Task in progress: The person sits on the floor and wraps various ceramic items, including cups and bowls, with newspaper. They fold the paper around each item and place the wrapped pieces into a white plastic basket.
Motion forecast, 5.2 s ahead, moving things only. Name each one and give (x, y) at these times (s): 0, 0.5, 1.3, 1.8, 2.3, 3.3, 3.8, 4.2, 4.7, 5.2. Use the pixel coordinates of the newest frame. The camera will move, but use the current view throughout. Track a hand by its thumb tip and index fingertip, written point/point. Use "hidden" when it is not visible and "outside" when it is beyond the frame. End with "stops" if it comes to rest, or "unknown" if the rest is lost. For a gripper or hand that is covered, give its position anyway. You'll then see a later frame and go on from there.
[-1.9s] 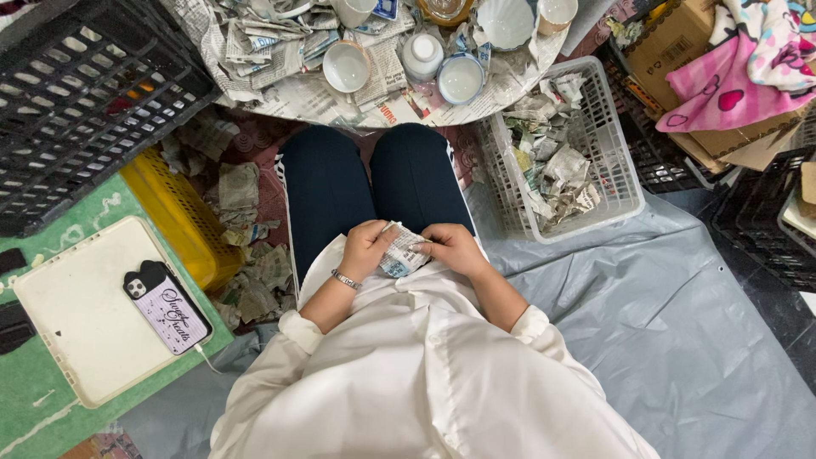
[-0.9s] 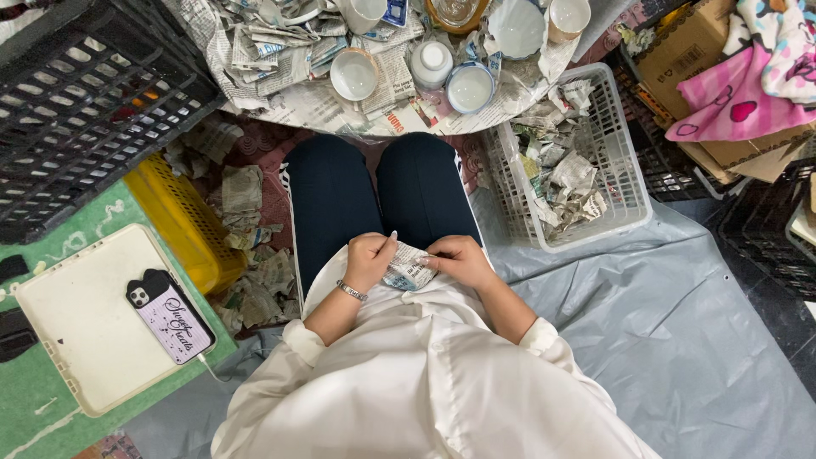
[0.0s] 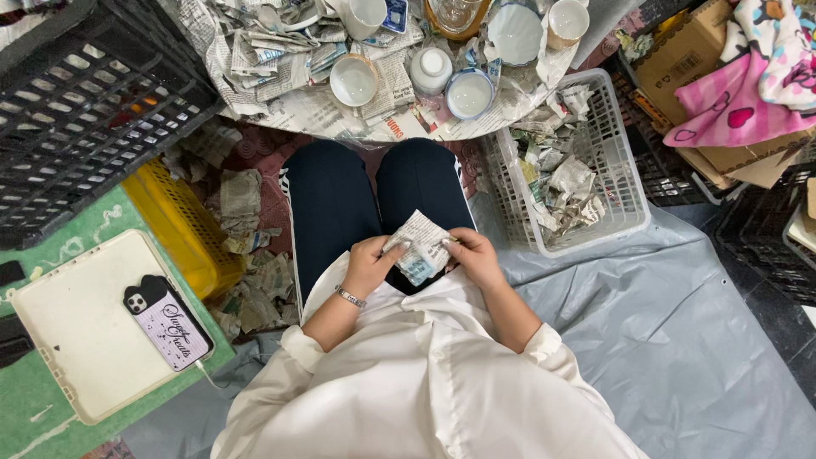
small folded newspaper piece: (420, 247) (417, 243) (426, 277) (421, 54) (366, 48) (284, 39) (286, 35) (283, 43) (284, 43) (292, 31)
small orange cup with white interior: (354, 80) (354, 80) (354, 80) (354, 80) (354, 80) (354, 80) (354, 80) (363, 83) (379, 82) (382, 76)
left hand: (403, 247)/(402, 245) (399, 247)/(396, 248) (359, 240)/(381, 232) (368, 237)/(388, 230) (348, 55)/(371, 52) (312, 60)/(279, 28) (339, 98)/(327, 49) (337, 102)/(331, 50) (341, 83)/(334, 51) (351, 75)/(340, 44)
right hand: (448, 246)/(442, 239) (445, 246)/(440, 240) (455, 259)/(457, 256) (422, 45)/(431, 25) (398, 41)/(394, 33) (394, 48)/(392, 33) (395, 49)/(391, 34) (376, 90)/(370, 52) (396, 70)/(392, 53) (390, 73)/(395, 44)

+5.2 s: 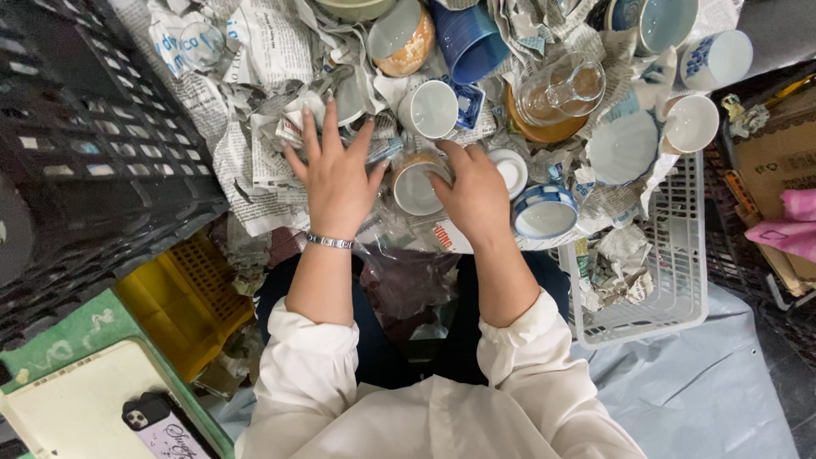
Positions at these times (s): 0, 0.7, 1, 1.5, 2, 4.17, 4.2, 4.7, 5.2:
left hand: (382, 166)/(371, 128) (376, 140)/(376, 110) (395, 136)/(404, 106) (398, 121)/(399, 97) (424, 109)/(429, 87) (447, 125)/(455, 102) (447, 125)/(455, 102) (444, 114)/(451, 92) (449, 107)/(455, 84)
right hand: (432, 177)/(442, 141) (446, 173)/(437, 142) (449, 179)/(429, 153) (454, 98)/(456, 73) outside outside outside (547, 3)/outside outside

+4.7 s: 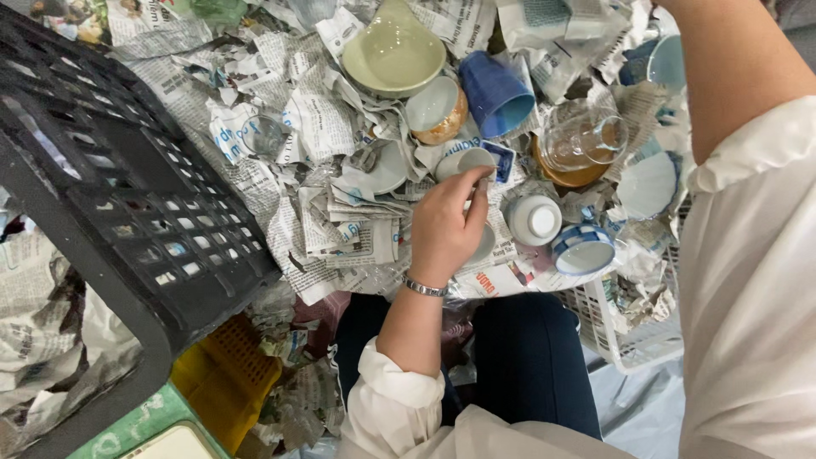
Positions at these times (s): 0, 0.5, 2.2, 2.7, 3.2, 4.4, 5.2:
large newspaper sheet with red and blue print: hidden hidden hidden (634, 103) (493, 192) (530, 182) (587, 161)
small clear glass: hidden hidden hidden hidden hidden (456, 255) (330, 170)
left hand: (484, 188)/(489, 168) (491, 182)/(494, 162) (502, 187)/(509, 169) (461, 180)/(456, 151) (490, 257)/(469, 203) (449, 238)/(447, 208) (359, 175)/(335, 162)
right hand: (552, 70)/(554, 36) (531, 40)/(541, 17) unknown

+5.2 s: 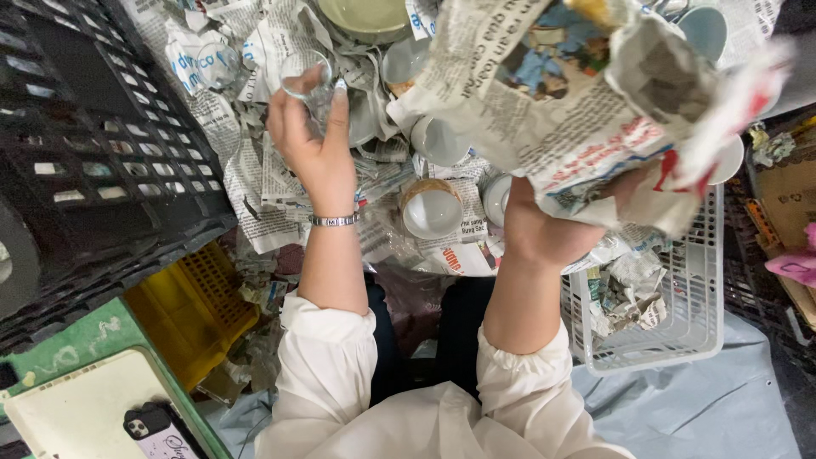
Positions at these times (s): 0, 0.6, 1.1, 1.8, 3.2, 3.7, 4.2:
large newspaper sheet with red and blue print: (580, 102) (546, 97) (533, 96) (496, 162) (496, 122) (482, 106) (449, 117)
small clear glass: (307, 80) (319, 94) (320, 82) (333, 99) hidden hidden hidden
left hand: (340, 93)/(317, 76) (343, 96)/(315, 76) (342, 88)/(307, 65) (445, 174)/(425, 109) (284, 125)/(346, 73) (381, 137)/(381, 119) (387, 139)/(403, 120)
right hand: (642, 181)/(626, 127) (626, 163)/(606, 116) (627, 164)/(605, 118) (592, 139)/(571, 107) (595, 170)/(600, 128) (578, 163)/(588, 121) (510, 150)/(514, 135)

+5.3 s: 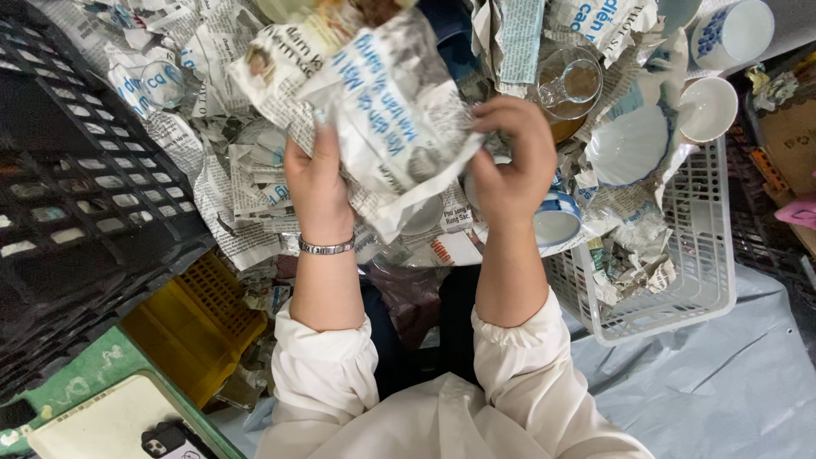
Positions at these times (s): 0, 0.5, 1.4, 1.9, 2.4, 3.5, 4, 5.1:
large newspaper sheet with red and blue print: (370, 108) (417, 89) (384, 90) (365, 110) (345, 106) (430, 147) (428, 129) (438, 137)
left hand: (322, 124)/(322, 97) (294, 122)/(299, 99) (280, 124)/(287, 96) (333, 169)/(345, 109) (335, 135)/(324, 103) (413, 202)/(404, 166) (405, 166)/(364, 91) (391, 155)/(388, 144)
right hand: (468, 141)/(480, 124) (492, 118)/(513, 86) (485, 115)/(497, 90) (454, 147)/(442, 129) (496, 130)/(503, 126) (480, 125)/(480, 120) (470, 123)/(485, 105) (517, 120)/(505, 104)

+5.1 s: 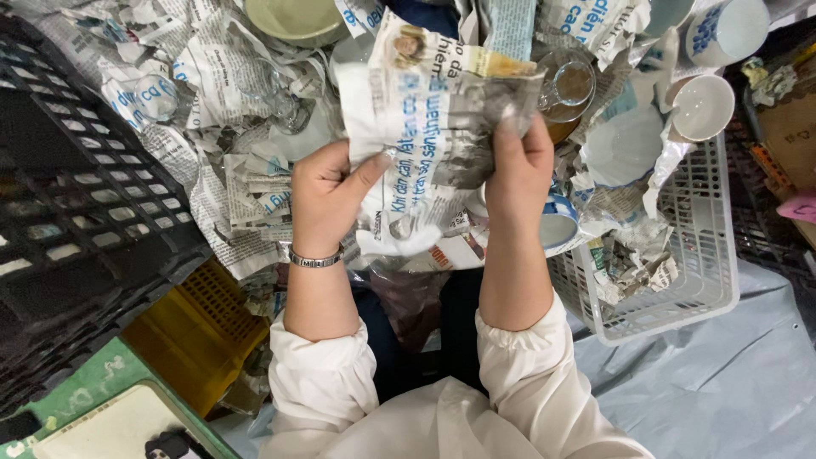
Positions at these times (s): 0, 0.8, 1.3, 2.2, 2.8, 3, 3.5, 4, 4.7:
large newspaper sheet with red and blue print: (433, 140) (477, 113) (478, 103) (380, 102) (359, 83) (384, 94) (480, 80) (467, 91) (457, 97)
left hand: (386, 159)/(384, 148) (392, 190)/(382, 126) (413, 158)/(397, 111) (384, 145)/(370, 113) (357, 131)/(340, 97) (368, 140)/(361, 113) (437, 193)/(373, 134) (424, 155)/(399, 141) (409, 158)/(411, 142)
right hand: (512, 121)/(500, 105) (543, 114)/(554, 103) (556, 119)/(556, 111) (437, 159)/(416, 142) (436, 167)/(400, 129) (468, 146)/(477, 87) (491, 122)/(491, 104) (483, 126)/(485, 105) (480, 121)/(478, 105)

